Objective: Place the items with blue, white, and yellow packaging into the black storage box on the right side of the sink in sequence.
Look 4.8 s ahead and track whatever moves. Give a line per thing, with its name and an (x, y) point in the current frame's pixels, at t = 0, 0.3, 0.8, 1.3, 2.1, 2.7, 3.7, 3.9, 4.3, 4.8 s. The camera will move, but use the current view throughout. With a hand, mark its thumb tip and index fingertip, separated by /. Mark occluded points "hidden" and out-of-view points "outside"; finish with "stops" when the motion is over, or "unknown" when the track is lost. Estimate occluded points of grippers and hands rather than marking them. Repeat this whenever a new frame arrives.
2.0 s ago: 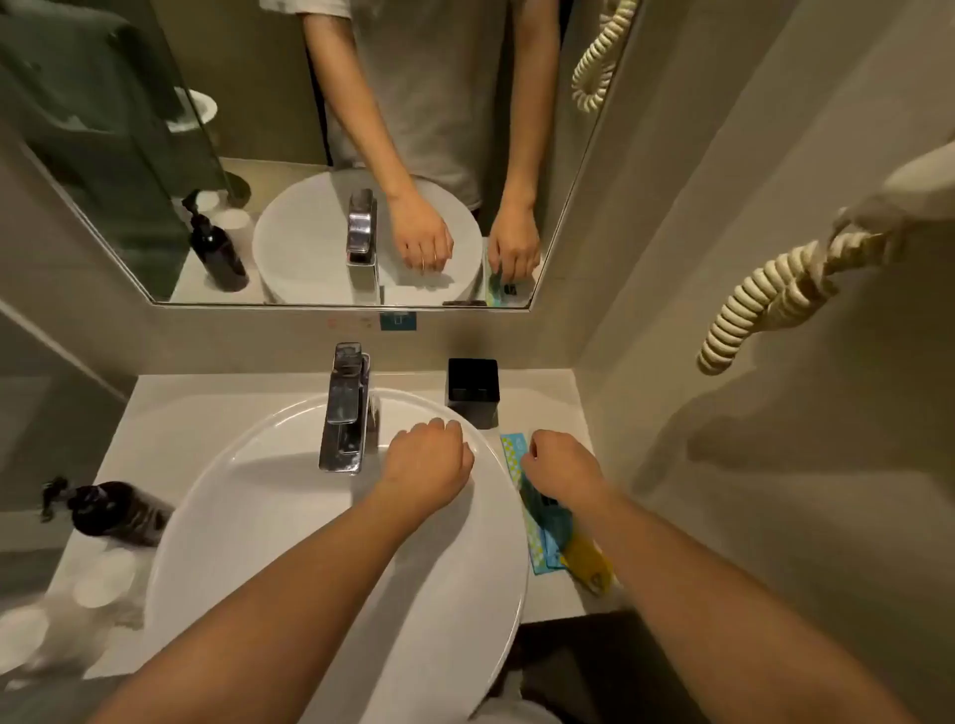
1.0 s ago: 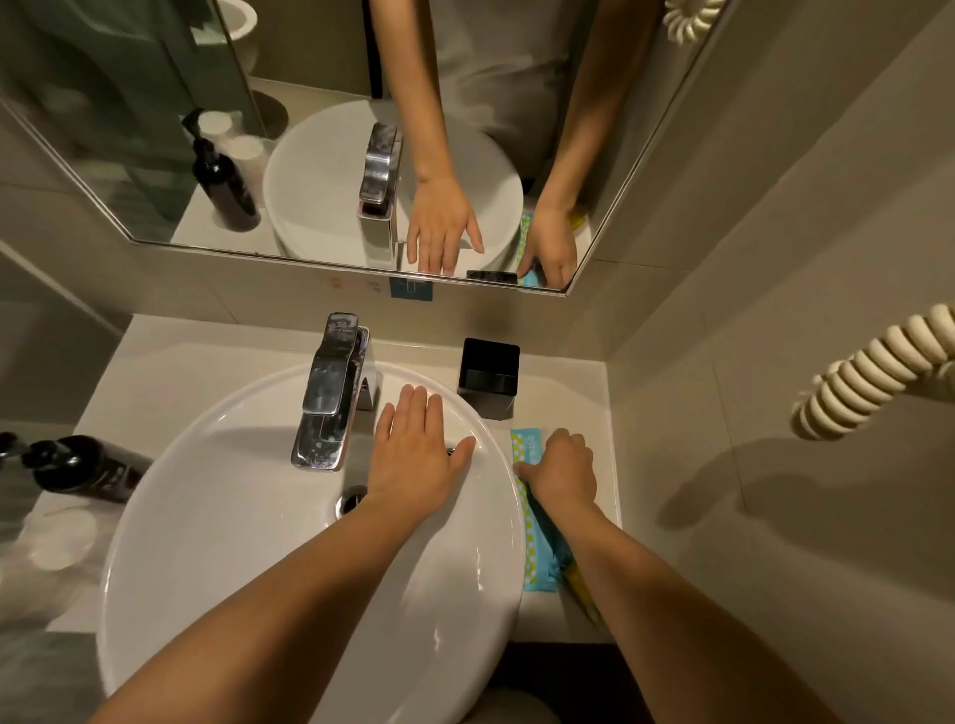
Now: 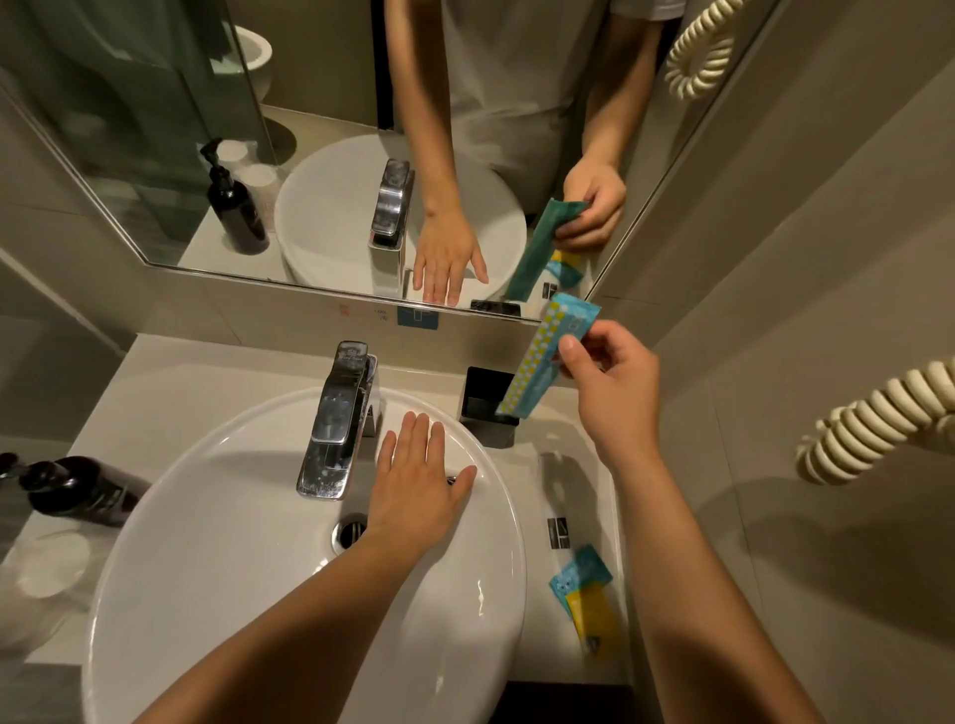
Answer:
long blue packet with yellow dots: (543, 355) (509, 347) (485, 360) stops
white packet with black logo: (557, 525) (557, 525) (557, 525) (557, 525) (557, 524) (554, 526) (525, 338) (513, 352) (510, 363) (506, 369)
right hand: (569, 341)/(562, 337) (527, 328)/(523, 323) (502, 338)/(499, 337) (504, 341)/(505, 332) (550, 501)/(576, 495) (555, 515)/(567, 514) (536, 326)/(536, 333) (524, 341)/(521, 347) (520, 352)/(517, 359) (515, 362)/(513, 362)

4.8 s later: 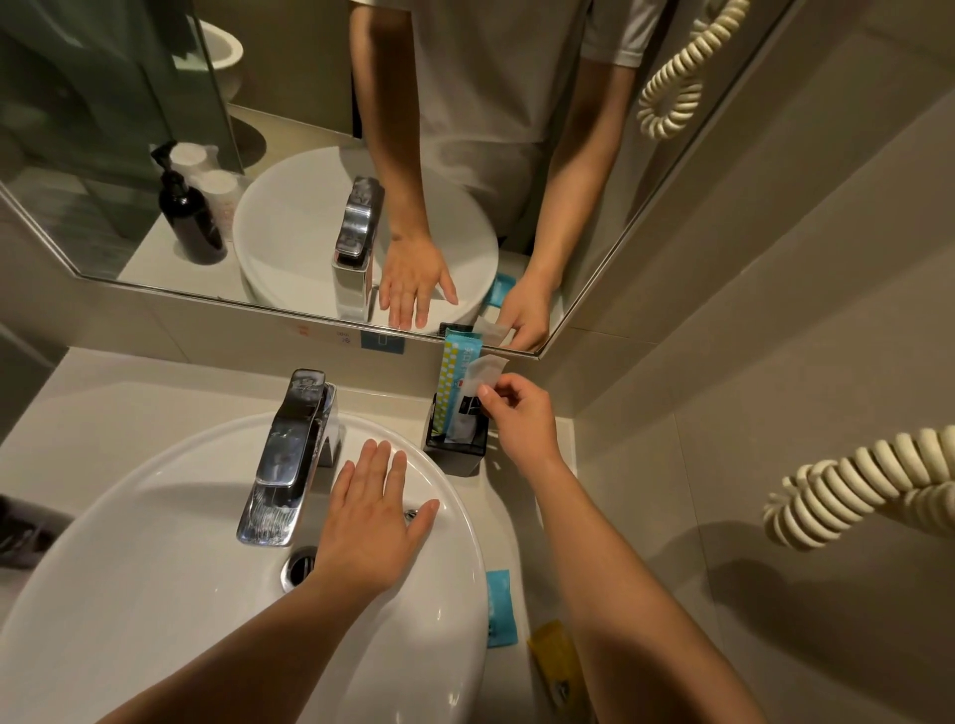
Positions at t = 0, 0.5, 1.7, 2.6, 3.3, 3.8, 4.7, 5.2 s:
small blue sachet: (500, 608) (500, 608) (518, 608) (466, 427) (457, 432) stops
small yellow sachet: (558, 663) (558, 663) (558, 663) (558, 663) (558, 663) (558, 663) (536, 657) (524, 603)
right hand: (483, 390)/(480, 391) (501, 404)/(502, 394) (523, 556)/(524, 566) (488, 410)/(479, 415) (479, 416)/(479, 414) (502, 442)/(504, 440) (531, 653)/(558, 642) (547, 576)/(543, 593)

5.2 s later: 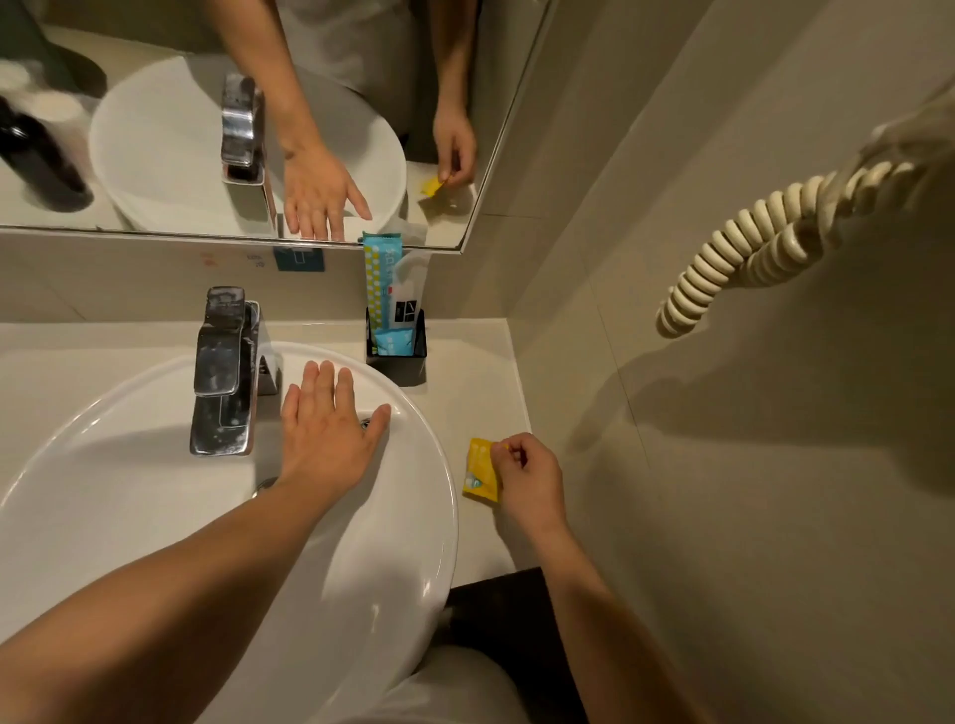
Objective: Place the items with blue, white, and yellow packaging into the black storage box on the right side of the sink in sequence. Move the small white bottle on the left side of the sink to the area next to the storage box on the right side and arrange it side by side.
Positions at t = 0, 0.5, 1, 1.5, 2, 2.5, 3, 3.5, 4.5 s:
small yellow sachet: (482, 470) (417, 300) (392, 333) (395, 345) stops
left hand: (381, 403)/(338, 369) (379, 402)/(339, 369) (381, 404)/(339, 370) (380, 408)/(339, 373) (373, 402)/(337, 363) (372, 489)/(347, 418) (237, 604)/(190, 534) (38, 683)/outside outside
right hand: (500, 447)/(498, 461) (449, 292)/(440, 304) (409, 323)/(406, 327) (412, 333)/(412, 334) (417, 360)/(426, 340) (396, 492)/(425, 411) (261, 596)/(283, 486) (90, 665)/(99, 549) outside

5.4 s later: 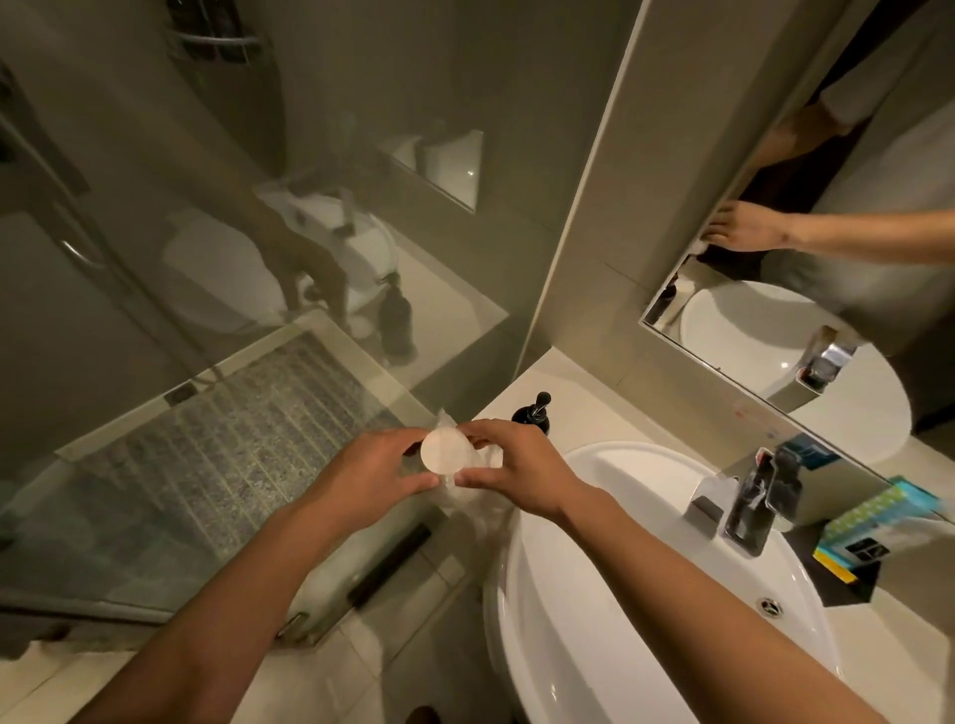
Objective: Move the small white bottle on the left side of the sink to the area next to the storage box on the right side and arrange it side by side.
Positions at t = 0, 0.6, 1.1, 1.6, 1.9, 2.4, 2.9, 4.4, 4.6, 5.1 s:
white plastic-wrapped cup: (448, 455) (703, 554) outside outside outside (941, 640) (914, 635) stops
left hand: (443, 481)/(438, 435) (721, 585)/(721, 530) outside outside outside (953, 647)/outside (910, 631)/(904, 610) (791, 666)/(779, 604) (739, 661)/(711, 611) (527, 520)/(512, 496)
right hand: (451, 478)/(457, 432) (735, 595)/(744, 531) outside outside outside (950, 673)/outside (926, 667)/(945, 632) (782, 663)/(819, 601) (701, 637)/(728, 577) (573, 537)/(581, 491)

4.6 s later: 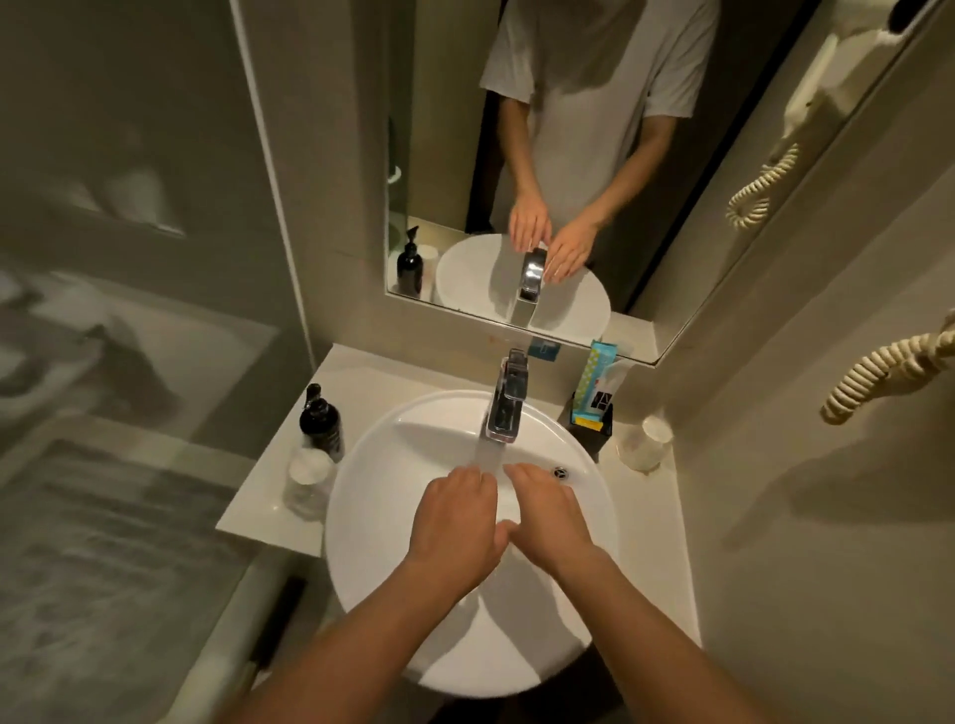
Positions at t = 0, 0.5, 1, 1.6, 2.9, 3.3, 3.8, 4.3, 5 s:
white plastic-wrapped cup: (310, 479) (310, 479) (301, 462) (292, 469) (685, 484) (674, 482) (657, 478) stops
left hand: (516, 517)/(492, 493) (324, 502)/(307, 490) (294, 485)/(282, 477) (287, 485)/(269, 470) (688, 497)/(667, 469) (674, 490)/(665, 468) (658, 482)/(650, 468) (648, 483)/(645, 471) (645, 482)/(640, 462)
right hand: (499, 518)/(504, 464) (377, 497)/(374, 456) (328, 476)/(324, 457) (300, 484)/(296, 452) (698, 507)/(695, 477) (686, 500)/(685, 481) (677, 488)/(670, 475) (672, 483)/(666, 477) (673, 485)/(681, 465)

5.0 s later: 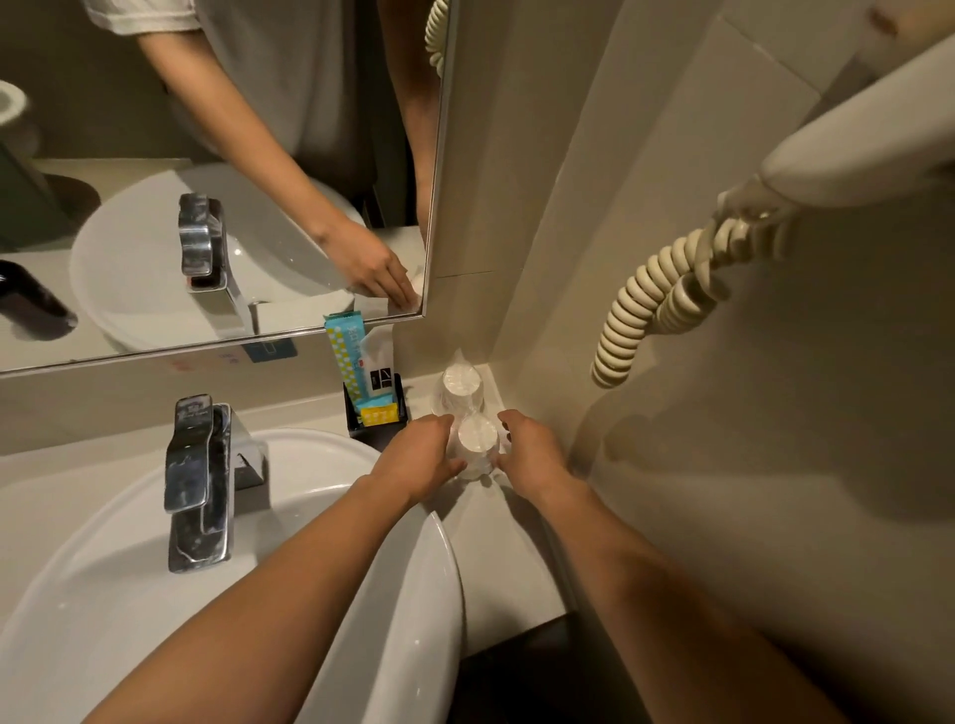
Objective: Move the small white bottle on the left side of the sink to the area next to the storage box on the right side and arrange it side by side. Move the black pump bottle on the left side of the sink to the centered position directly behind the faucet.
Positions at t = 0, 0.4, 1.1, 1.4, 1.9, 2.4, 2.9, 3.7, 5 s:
black pump bottle: outside outside outside outside outside outside outside outside (118, 428)
left hand: (465, 461)/(454, 435) (455, 489)/(439, 443) (296, 678)/(248, 587) outside/(104, 663) outside outside outside outside (96, 466)/(95, 424)
right hand: (494, 451)/(498, 418) (502, 487)/(498, 450) (320, 671)/(332, 550) outside/(214, 613) outside/(13, 681) outside outside outside (98, 456)/(101, 420)

